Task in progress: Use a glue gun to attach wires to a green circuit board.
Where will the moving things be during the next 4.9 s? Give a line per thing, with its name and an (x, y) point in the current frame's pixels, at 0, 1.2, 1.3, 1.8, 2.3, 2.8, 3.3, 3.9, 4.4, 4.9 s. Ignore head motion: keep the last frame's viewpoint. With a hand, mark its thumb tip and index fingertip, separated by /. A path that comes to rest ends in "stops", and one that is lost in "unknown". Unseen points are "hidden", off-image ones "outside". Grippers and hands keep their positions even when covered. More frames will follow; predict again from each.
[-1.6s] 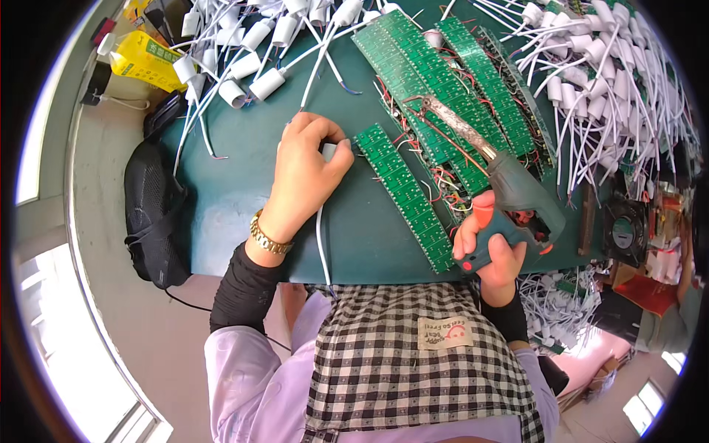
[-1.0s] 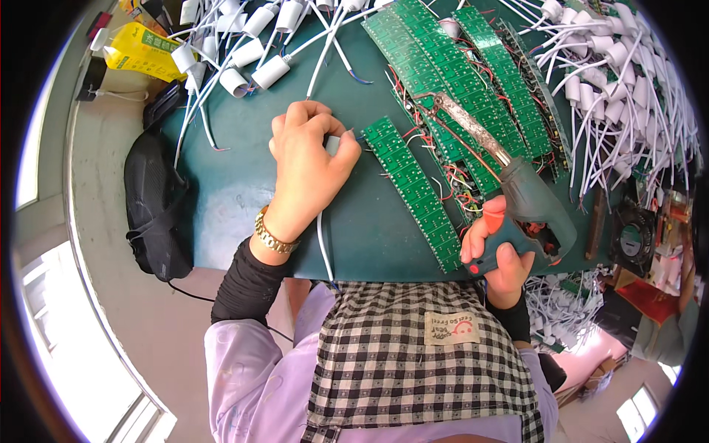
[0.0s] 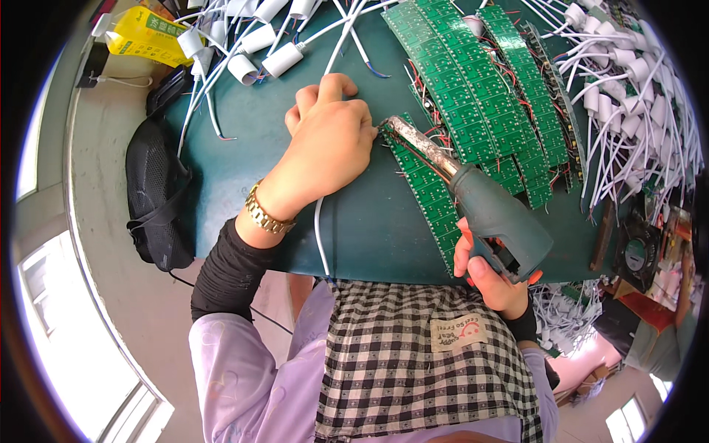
gray and orange soldering gun: (492, 210) (518, 210) (506, 208) (501, 196) (553, 202) (570, 222) (576, 225) (579, 223) (593, 238) (599, 235)
left hand: (365, 132)/(361, 130) (362, 129)/(367, 124) (362, 130)/(367, 125) (364, 127)/(367, 122) (364, 127)/(363, 120) (363, 129)/(365, 121) (362, 125)/(364, 115) (379, 120)/(372, 106) (437, 172)/(452, 143) (474, 269)/(493, 258)
right hand: (456, 262)/(458, 256) (491, 260)/(479, 215) (479, 260)/(468, 215) (477, 242)/(466, 206) (539, 253)/(508, 201) (551, 274)/(525, 207) (562, 255)/(540, 200) (564, 255)/(548, 201) (577, 259)/(566, 207) (580, 259)/(569, 213)

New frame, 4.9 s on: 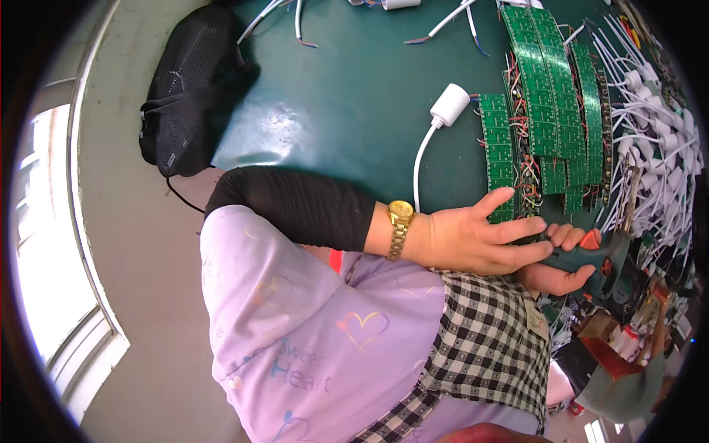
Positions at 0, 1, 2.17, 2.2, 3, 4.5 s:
gray and orange soldering gun: (613, 253) (603, 253) (590, 240) (590, 240) (558, 222) (579, 237)
white socket with cable: (401, 3) outside (465, 94) (463, 90) (466, 114) (464, 112)
left hand: (514, 249)/(536, 242) outside (457, 121)/(472, 114) (461, 119)/(474, 113) (467, 109)/(478, 105) (469, 112)/(476, 108)
right hand: (593, 269)/(593, 228) (587, 271)/(586, 223) (564, 262)/(565, 213) (564, 262)/(565, 214) (520, 252)/(513, 240) (551, 266)/(544, 221)

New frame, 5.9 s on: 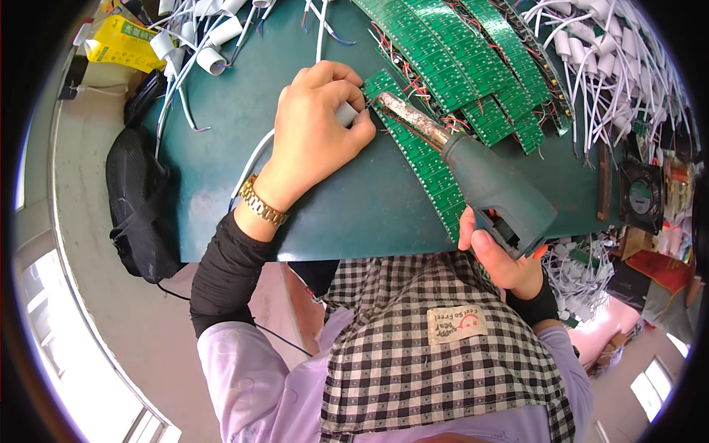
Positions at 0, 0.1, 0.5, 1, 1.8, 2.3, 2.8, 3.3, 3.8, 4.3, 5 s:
gray and orange soldering gun: (491, 183) (494, 181) (495, 181) (502, 184) (566, 214) (557, 202) (559, 220) (532, 168) (510, 196) (548, 248) (559, 234)
green circuit board strip: (425, 157) (425, 157) (425, 157) (425, 157) (425, 157) (402, 158) (364, 169) (364, 169) (384, 149) (400, 149) (400, 149)
white socket with cable: hidden hidden hidden hidden hidden (291, 118) (249, 161) (238, 167) (305, 78) (330, 54) (330, 54)
white socket with cable: (347, 113) (348, 112) (347, 112) (348, 112) (347, 113) (309, 136) (268, 181) (251, 201) (279, 159) (279, 159) hidden
white socket with cable: (212, 61) (212, 61) (212, 61) (212, 61) (212, 61) (212, 61) (212, 61) (212, 61) (212, 61) (215, 60) (265, 79)
left hand: (356, 113)/(352, 109) (360, 111)/(358, 109) (359, 111)/(357, 107) (357, 111)/(354, 105) (355, 113)/(351, 109) (294, 171)/(322, 147) (68, 107)/(91, 83) (243, 224)/(278, 175) (281, 104)/(290, 68) (213, 64)/(231, 45) (376, 146)/(381, 135)
right hand: (462, 246)/(468, 211) (463, 242)/(470, 211) (465, 241)/(465, 209) (462, 252)/(467, 226) (531, 247)/(522, 195) (534, 239)/(519, 189) (530, 253)/(524, 199) (515, 222)/(480, 161) (494, 239)/(465, 189) (523, 277)/(513, 231) (533, 261)/(522, 213)

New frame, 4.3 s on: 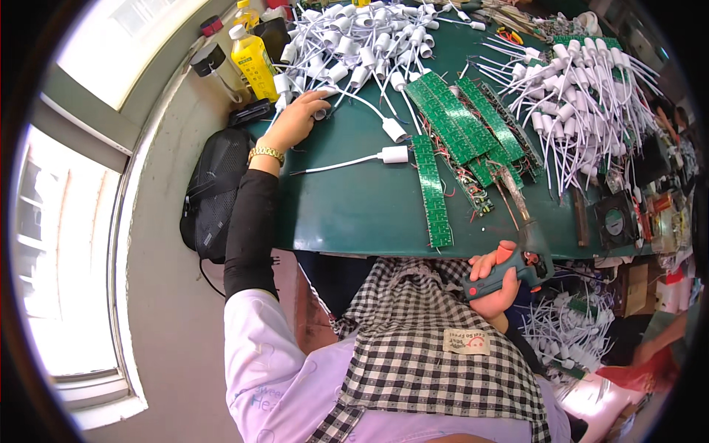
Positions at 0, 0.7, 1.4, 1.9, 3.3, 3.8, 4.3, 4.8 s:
gray and orange soldering gun: (531, 246) (537, 237) (508, 208) (491, 212) (502, 209) (502, 213) stops
white socket with cable: (318, 112) (353, 132) (396, 159) (398, 160) stops
left hand: (313, 115)/(329, 106) (417, 180)/(421, 172) (401, 164)/(403, 163) (403, 166)/(404, 161) stops
right hand: (516, 270)/(504, 241) (521, 256)/(510, 230) (491, 233)/(477, 211) (469, 241)/(463, 219) (486, 231)/(473, 219) (483, 234)/(472, 218) stops

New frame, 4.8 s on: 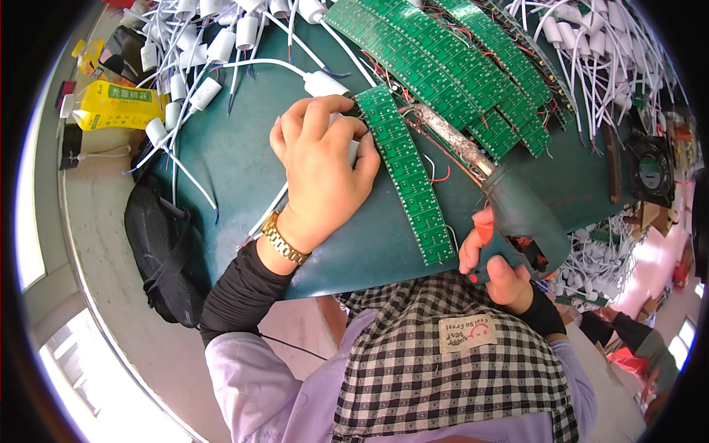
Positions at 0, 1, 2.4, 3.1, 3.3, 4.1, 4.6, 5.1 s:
gray and orange soldering gun: (521, 210) (505, 223) (558, 211) (528, 203) (535, 193) (532, 191) (535, 191) (520, 186)
white socket with cable: (352, 152) (351, 155) hidden (371, 165) (371, 165) hidden hidden hidden
left hand: (362, 142)/(358, 133) (357, 152)/(353, 149) (360, 136)/(352, 126) (143, 68)/(133, 59) (177, 86)/(171, 56) (345, 176)/(337, 158) (331, 198)/(335, 188) (344, 150)/(350, 143)
right hand: (495, 262)/(477, 211) (478, 282)/(464, 230) (532, 251)/(517, 207) (508, 248)/(503, 214) (512, 239)/(509, 204) (508, 229)/(503, 191) (513, 231)/(505, 199) (500, 227)/(493, 190)

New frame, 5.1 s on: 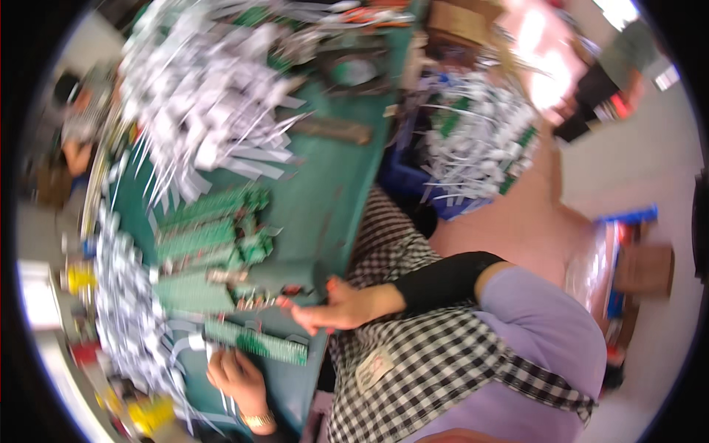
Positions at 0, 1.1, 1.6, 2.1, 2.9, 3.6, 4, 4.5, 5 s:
gray and orange soldering gun: (286, 279) (299, 311) (306, 318) (303, 315) (325, 314) (314, 317) (311, 310) (304, 290) (307, 291)
white socket with cable: hidden (152, 344) (152, 344) (152, 344) (152, 344) (152, 344) (152, 344) (152, 344) (139, 351)
right hand: (298, 317)/(279, 303) (319, 352)/(296, 331) (327, 357)/(306, 339) (321, 357)/(315, 343) (345, 352)/(322, 333) (331, 353)/(310, 334) (330, 349)/(306, 323) (323, 328)/(302, 306) (326, 330)/(303, 308)

